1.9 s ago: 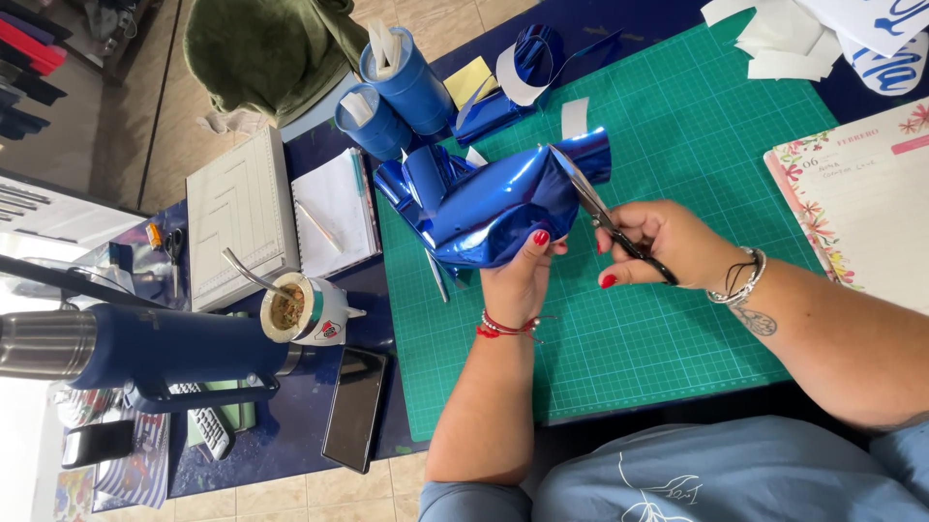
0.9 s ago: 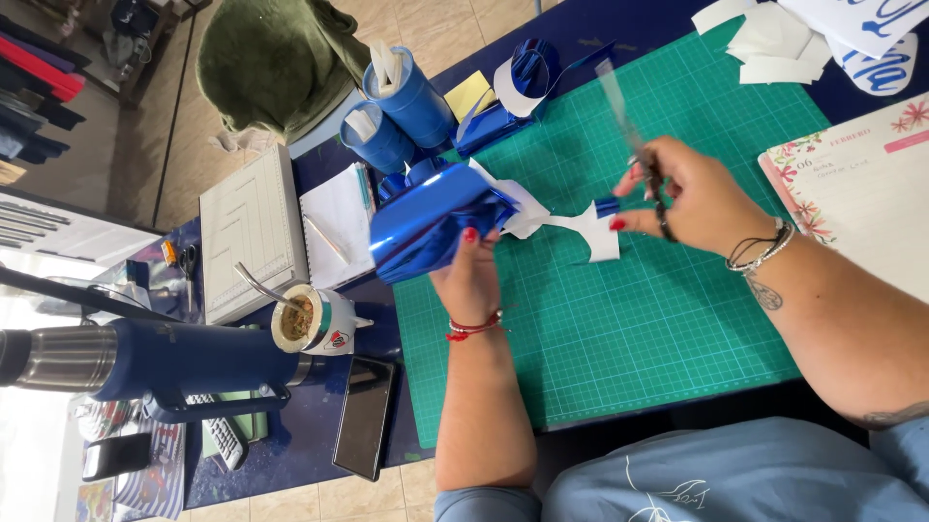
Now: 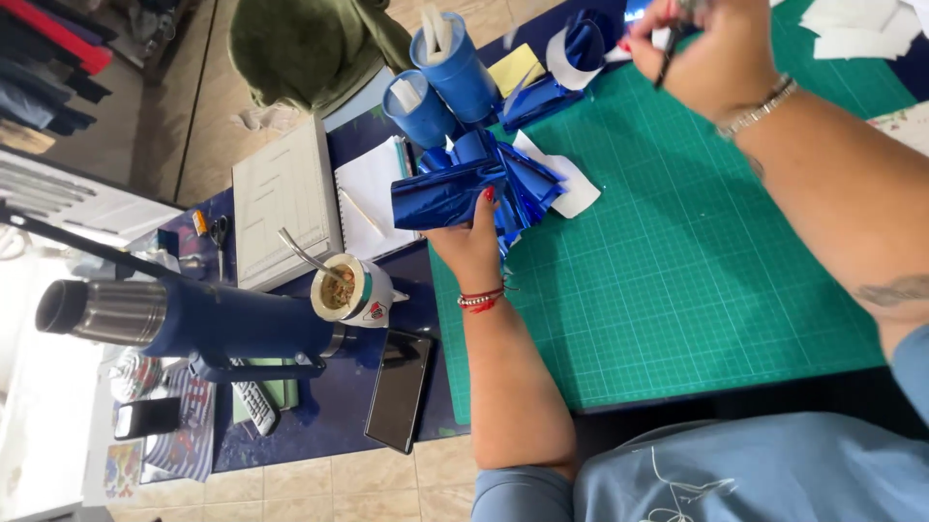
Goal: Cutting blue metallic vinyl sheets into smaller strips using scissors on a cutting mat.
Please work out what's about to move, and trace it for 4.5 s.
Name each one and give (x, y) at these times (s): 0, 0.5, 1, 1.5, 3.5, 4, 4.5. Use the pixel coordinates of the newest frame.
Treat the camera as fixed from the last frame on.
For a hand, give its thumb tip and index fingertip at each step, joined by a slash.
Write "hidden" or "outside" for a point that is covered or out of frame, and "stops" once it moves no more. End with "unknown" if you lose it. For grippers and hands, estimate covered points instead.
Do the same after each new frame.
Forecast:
black-handled scissors: (679, 26) (688, 22) (808, 65) (769, 124) (787, 106) stops
curled blue metallic vinyl piece: (447, 196) (458, 190) (482, 191) (513, 185) (512, 168) stops
white-backed vinyl offcut: (633, 20) (633, 41) (661, 52) stops
left hand: (482, 192)/(439, 184) (496, 198)/(439, 190) (521, 202)/(458, 184) (547, 196)/(477, 178) (553, 193)/(545, 188) (553, 193)/(542, 187) (579, 197)/(563, 182)
right hand: (632, 46)/(650, 51) (503, 182)/(430, 172) (756, 107)/(799, 89) (754, 168)/(792, 150) unknown

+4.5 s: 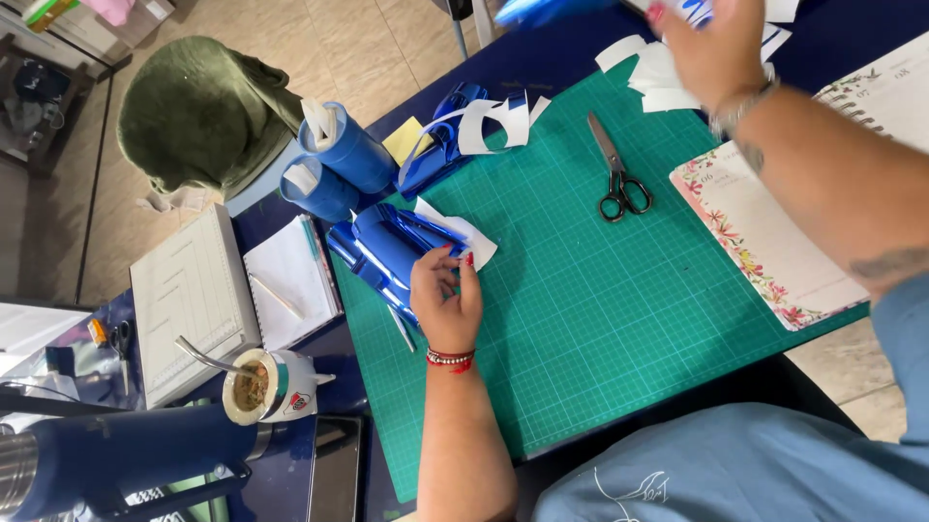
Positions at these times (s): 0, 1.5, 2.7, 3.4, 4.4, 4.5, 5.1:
large blue metallic vinyl sheet: (555, 10) (513, 236) (535, 239) stops
left hand: (465, 260)/(448, 249) (517, 286)/(492, 251) (530, 291)/(502, 250) stops
right hand: (634, 26)/(638, 4) (585, 248)/(601, 180) (585, 249)/(612, 182) (589, 244)/(611, 180) (594, 243)/(611, 175) (593, 245)/(611, 175) (602, 250)/(607, 173)

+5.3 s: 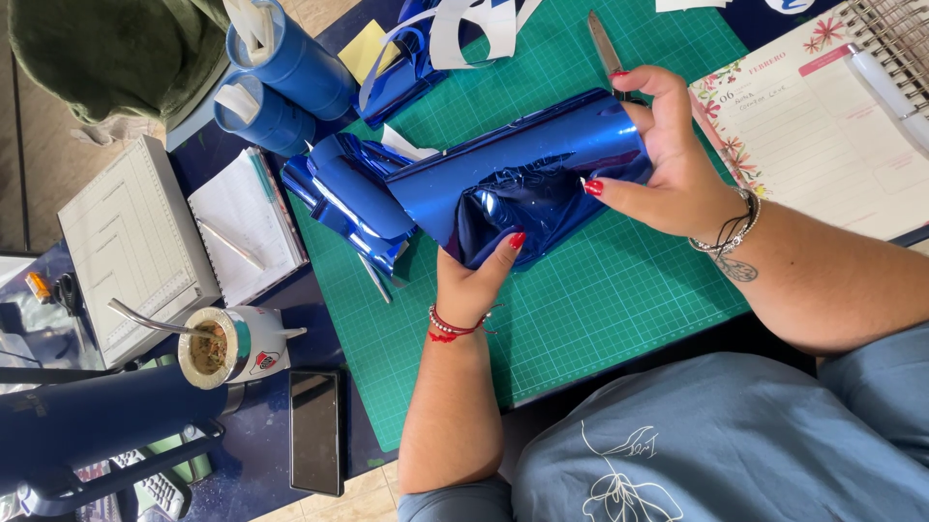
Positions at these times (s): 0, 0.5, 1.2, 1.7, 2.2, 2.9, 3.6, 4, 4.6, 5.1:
black-handled scissors: (613, 67) (613, 67) (613, 67) (613, 67) (634, 113) (542, 262) (531, 224) (539, 230) (557, 219) (583, 224)
large blue metallic vinyl sheet: (520, 174) (511, 177) (479, 169) (475, 168) (445, 162) (411, 172) (413, 173) (424, 178) (446, 185) (456, 200)
left hand: (517, 238)/(481, 191) (509, 235)/(474, 196) (474, 223)/(441, 190) (472, 226)/(434, 191) (452, 225)/(407, 189) (407, 238)/(371, 209) (419, 238)/(372, 211) (441, 243)/(397, 212) (459, 253)/(424, 210) (463, 263)/(439, 229)
right hand: (593, 185)/(616, 88) (609, 145)/(620, 93) (625, 132)/(602, 133) (625, 128)/(636, 104) (624, 140)/(642, 60) (629, 284)/(559, 210) (589, 240)/(576, 208) (594, 244)/(581, 210) (633, 231)/(608, 211) (662, 246)/(629, 220)

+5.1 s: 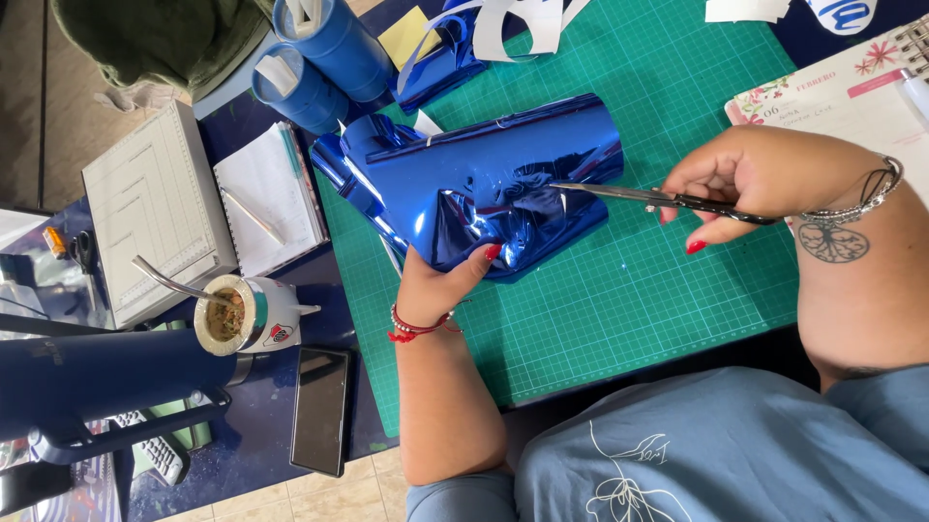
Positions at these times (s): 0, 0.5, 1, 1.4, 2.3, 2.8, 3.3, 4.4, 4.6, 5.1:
black-handled scissors: (658, 199) (648, 221) (648, 223) (652, 235) (641, 240) (639, 239) (630, 249) (696, 89) (758, 57) (683, 208)
large blue metallic vinyl sheet: (493, 186) (524, 210) (521, 210) (553, 219) (552, 225) (575, 238) (590, 249) (569, 174) (610, 113) (545, 190)
narrow curled blue vinyl piece: hidden hidden hidden hidden hidden hidden hidden (543, 283) (391, 156) (445, 145)
left hand: (494, 249)/(472, 213) (509, 265)/(486, 207) (511, 267)/(496, 210) (528, 278)/(527, 228) (542, 271)/(538, 202) (537, 276)/(547, 219) (570, 288)/(576, 215) (483, 258)/(468, 201) (362, 208)/(348, 204) (511, 230)/(486, 202)
right hand: (694, 251)/(663, 223) (690, 264)/(655, 239) (691, 264)/(663, 245) (702, 275)/(665, 254) (695, 288)/(649, 262) (697, 290)/(653, 261) (682, 293)/(640, 267) (642, 159)/(665, 105) (665, 122)/(721, 65) (611, 213)/(647, 193)

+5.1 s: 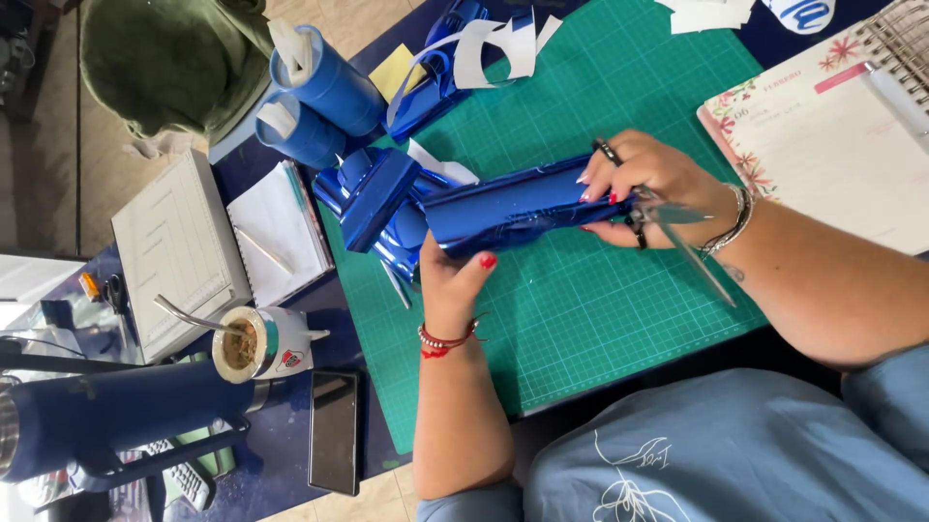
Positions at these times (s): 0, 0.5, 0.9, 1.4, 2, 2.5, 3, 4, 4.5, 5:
black-handled scissors: (649, 213) (640, 136) (591, 228) (588, 222) (599, 218) (608, 223) (614, 228) (610, 173) (607, 174) (628, 108)
large blue metallic vinyl sheet: (523, 206) (458, 182) (431, 180) (457, 179) (477, 173) (538, 171) (551, 170) (490, 167) (492, 186) (516, 175)
small blue vinyl strip: hidden hidden hidden hidden hidden hidden hidden hidden (542, 83) (575, 83)
left hand: (496, 246)/(471, 221) (460, 225)/(427, 208) (428, 236)/(385, 223) (447, 237)/(407, 223) (479, 247)/(436, 224) (528, 238)/(506, 205) (545, 240)/(527, 206) (488, 239)/(469, 212) (495, 258)/(485, 240) (522, 227)/(497, 194)
right hand: (587, 222)/(616, 201) (607, 203)/(621, 134) (618, 308)/(579, 238) (595, 306)/(574, 247) (582, 282)/(580, 239) (573, 247)/(576, 221) (572, 250)/(573, 208) (615, 252)/(601, 208) (619, 257)/(598, 207) (606, 173)/(616, 155)

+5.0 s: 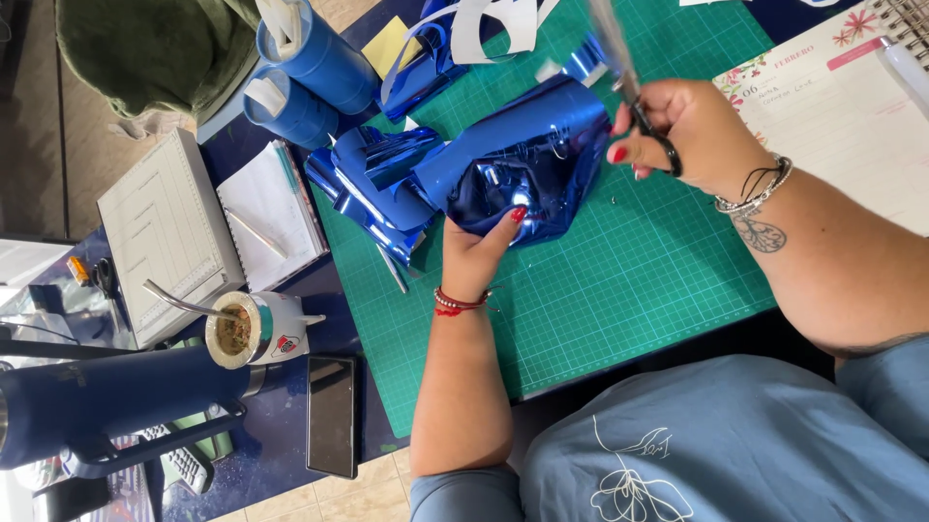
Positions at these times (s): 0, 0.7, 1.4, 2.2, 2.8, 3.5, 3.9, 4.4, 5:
black-handled scissors: (631, 90) (648, 103) (629, 194) (613, 208) (611, 209) (627, 213) (630, 239) (625, 247) (623, 252)
large blue metallic vinyl sheet: (515, 160) (470, 173) (485, 193) (521, 196) (529, 194) (554, 204) (567, 239) (575, 241) (580, 240)
small blue vinyl strip: (578, 62) (527, 64) stops
left hand: (520, 213)/(495, 179) (468, 212)/(430, 183) (477, 225)/(433, 181) (512, 235)/(470, 181) (514, 238)/(469, 177) (514, 242)/(472, 174) (531, 273)/(529, 209) (541, 281)/(540, 213) (545, 293)/(548, 220)
right hand: (608, 158)/(618, 139) (651, 193)/(639, 146) (677, 261)/(647, 226) (654, 271)/(623, 238) (654, 267)/(620, 235) (675, 264)/(644, 237) (685, 283)/(641, 254) (687, 295)/(648, 263) (679, 288)/(642, 265)

